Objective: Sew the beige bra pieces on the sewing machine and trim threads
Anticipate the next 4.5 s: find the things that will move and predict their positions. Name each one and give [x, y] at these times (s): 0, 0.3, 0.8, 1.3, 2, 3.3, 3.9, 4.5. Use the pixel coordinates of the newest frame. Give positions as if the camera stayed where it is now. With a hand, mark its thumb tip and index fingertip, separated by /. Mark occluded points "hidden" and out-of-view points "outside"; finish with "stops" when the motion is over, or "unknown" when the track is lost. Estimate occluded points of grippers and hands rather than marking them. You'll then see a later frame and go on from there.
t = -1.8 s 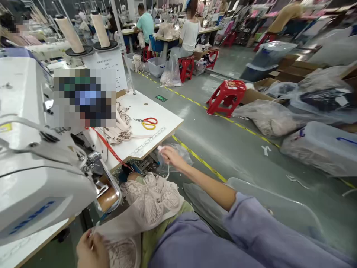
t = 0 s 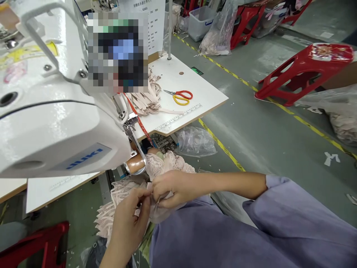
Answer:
beige lace bra: [161, 207] [165, 211] [164, 208] [162, 205] [161, 193] [156, 179] [148, 183] [154, 177]
left hand: [147, 198]/[151, 197] [146, 202]/[150, 201] [145, 187]/[146, 189] [144, 189]/[148, 188] [145, 188]/[149, 186] [126, 180]/[133, 169] [125, 176]/[132, 165] [134, 175]/[134, 163]
right hand: [162, 205]/[159, 206] [158, 205]/[159, 208] [156, 193]/[161, 198] [155, 191]/[150, 195] [156, 177]/[155, 182] [139, 162]/[145, 163] [141, 164]/[135, 162] [144, 158]/[133, 153]

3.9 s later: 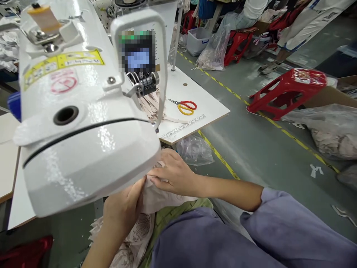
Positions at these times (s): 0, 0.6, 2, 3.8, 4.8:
beige lace bra: [162, 198] [167, 192] [167, 184] [148, 215] [169, 198]
left hand: [135, 189]/[142, 177] [145, 188]/[145, 174] [142, 188]/[141, 175] [129, 206]/[133, 202] [145, 197]/[145, 200]
right hand: [154, 176]/[148, 173] [156, 170]/[145, 164] [152, 164]/[141, 161] [141, 217]/[140, 214] [190, 104]/[188, 99]

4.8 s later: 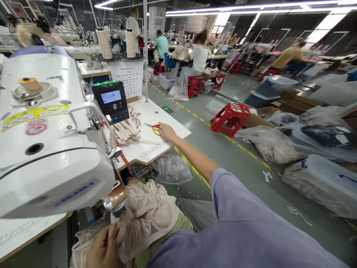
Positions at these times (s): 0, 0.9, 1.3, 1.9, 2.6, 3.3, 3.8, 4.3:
beige lace bra: [142, 222] [128, 239] [127, 236] [125, 242] [137, 231] [145, 229] [139, 201] [138, 196]
red and yellow scissors: [156, 129] [139, 224] [147, 224] [136, 229] [168, 149] [167, 137] stops
left hand: [116, 224]/[117, 229] [115, 226]/[121, 221] [109, 225]/[114, 233] [110, 225]/[116, 233] [100, 228]/[104, 224] [131, 217]/[133, 231] [122, 210]/[121, 201] [118, 207]/[118, 197]
right hand: [160, 129]/[159, 126] [146, 234]/[141, 218] [153, 232]/[145, 216] [141, 239]/[135, 221] [168, 151]/[171, 149] [141, 214]/[131, 221] [121, 179]/[124, 176] [117, 176]/[117, 174]

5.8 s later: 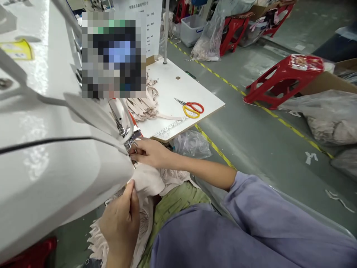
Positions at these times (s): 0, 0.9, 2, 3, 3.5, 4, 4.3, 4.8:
beige lace bra: [153, 180] [158, 179] [164, 220] [167, 224] [165, 205] [166, 189] [179, 201] [171, 215]
beige bra strap: [169, 118] [169, 118] [169, 118] [169, 118] [169, 118] [169, 118] [161, 113] [169, 145]
left hand: [132, 192]/[129, 182] [137, 192]/[137, 183] [146, 214]/[151, 212] [152, 233]/[156, 233] [152, 241]/[157, 237] [148, 199]/[143, 184] [176, 192]/[176, 196] [156, 194]/[154, 206]
right hand: [131, 157]/[132, 156] [137, 154]/[139, 155] [169, 232]/[168, 233] [172, 237]/[172, 237] [174, 202]/[163, 186] [185, 200]/[187, 193] [165, 126]/[165, 118] [168, 158]/[161, 154]

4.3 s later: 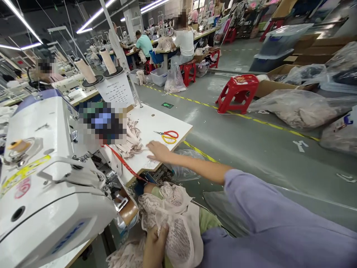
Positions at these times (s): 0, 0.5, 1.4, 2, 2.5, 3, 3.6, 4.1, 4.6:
beige lace bra: [176, 231] [166, 247] [165, 241] [149, 241] [150, 239] [148, 236] [149, 234] stops
beige bra strap: [145, 149] [153, 175] [151, 224] [137, 203] hidden hidden hidden hidden [132, 201]
left hand: [169, 221]/[173, 226] [148, 227]/[151, 243] [149, 242]/[150, 231] [132, 230]/[134, 218] [136, 234]/[139, 220] [131, 226]/[130, 213] [130, 228]/[129, 214] [131, 230]/[129, 215] [130, 225]/[130, 215]
right hand: [149, 159]/[148, 152] [149, 189]/[147, 186] [140, 231]/[140, 234] [126, 195]/[129, 193] [121, 195]/[126, 193] [120, 196]/[120, 194] stops

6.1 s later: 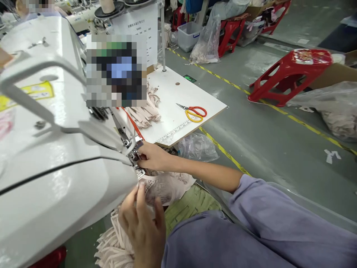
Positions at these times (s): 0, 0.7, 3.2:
beige lace bra: [165, 188] [167, 186] [176, 191]
beige bra strap: [140, 173] [141, 173] [165, 172]
left hand: [155, 198]/[141, 186] [155, 194]/[146, 178] unknown
right hand: [138, 162]/[135, 160] [135, 160]/[132, 158] [179, 226]/[179, 224]

